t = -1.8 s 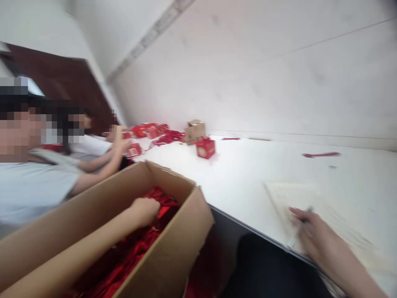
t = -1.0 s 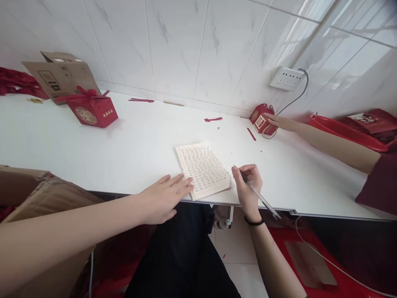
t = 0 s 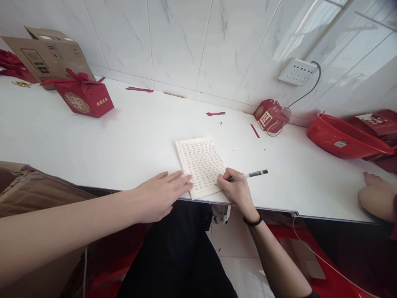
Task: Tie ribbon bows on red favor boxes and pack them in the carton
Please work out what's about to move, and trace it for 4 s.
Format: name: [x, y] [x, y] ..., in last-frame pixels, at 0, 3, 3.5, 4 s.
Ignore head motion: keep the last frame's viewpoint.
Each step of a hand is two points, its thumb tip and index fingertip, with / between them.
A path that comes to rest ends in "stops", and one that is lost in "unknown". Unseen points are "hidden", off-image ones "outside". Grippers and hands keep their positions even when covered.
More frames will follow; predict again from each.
black and clear pen: [246, 175] [258, 187] stops
right hand: [221, 176]/[230, 184] [228, 170]/[232, 182] stops

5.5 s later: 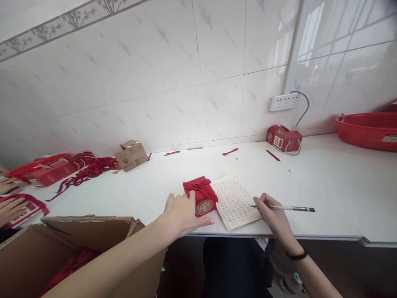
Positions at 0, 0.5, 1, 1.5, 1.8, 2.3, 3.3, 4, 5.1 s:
red favor box with ribbon bow: [201, 197] [201, 201] [204, 214] [205, 214] [205, 213] [206, 206] [203, 216] [205, 216] [207, 215]
black and clear pen: [284, 208] [284, 211] [284, 211] [276, 205] [261, 200] stops
left hand: [212, 215]/[194, 198] [196, 190]/[199, 188] [203, 200]/[206, 199] [205, 200]/[205, 202] [206, 200]/[204, 203] [207, 201]/[203, 203] [207, 201]/[205, 204] [207, 201]/[204, 204] [198, 194]/[194, 201]
right hand: [255, 199]/[266, 212] [255, 198]/[267, 211] [255, 196]/[267, 210] [268, 195]/[266, 189] [266, 194]/[262, 186] [197, 224]/[192, 227] [229, 193]/[237, 207] [223, 209]/[231, 226] [215, 186]/[223, 198]

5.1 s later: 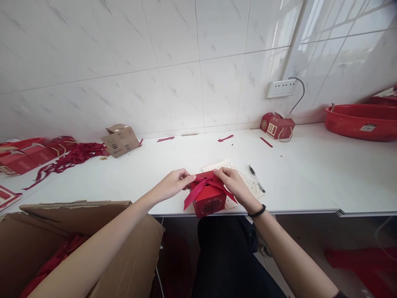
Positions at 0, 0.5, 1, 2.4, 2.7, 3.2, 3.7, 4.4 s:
red favor box with ribbon bow: [209, 195] [208, 196] [206, 199] [206, 200] [206, 199] [206, 199] [206, 198] [207, 187]
left hand: [197, 177]/[192, 184] [194, 177]/[192, 178] [194, 178]/[191, 178] [195, 186]/[194, 186] [194, 177]/[193, 178] [191, 180]/[191, 181] [187, 181]/[189, 176] [194, 180]/[189, 181]
right hand: [213, 168]/[220, 180] [208, 169]/[209, 171] [198, 177]/[195, 179] [196, 172]/[205, 184] [198, 172]/[204, 183] [198, 172]/[203, 183] [196, 177]/[194, 175] [195, 207]/[185, 203]

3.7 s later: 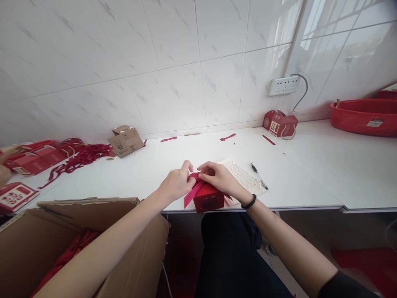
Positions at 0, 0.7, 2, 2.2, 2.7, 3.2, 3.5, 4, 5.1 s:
red favor box with ribbon bow: [208, 195] [209, 183] [209, 191] [210, 192] [210, 190] [211, 183] [214, 183] [215, 183] [216, 195]
left hand: [190, 179]/[192, 174] [197, 177]/[192, 178] [198, 178]/[188, 188] [196, 178]/[188, 188] [200, 181]/[191, 193] [195, 181]/[189, 184] [208, 181]/[206, 183] [210, 184]/[208, 186] [209, 184]/[209, 186]
right hand: [199, 175]/[197, 173] [198, 203]/[189, 199] [217, 172]/[226, 182] [219, 173]/[227, 182] [220, 183]/[221, 187] [200, 197]/[194, 197] [202, 199]/[195, 200] [205, 204]/[198, 210] [232, 182]/[238, 194]

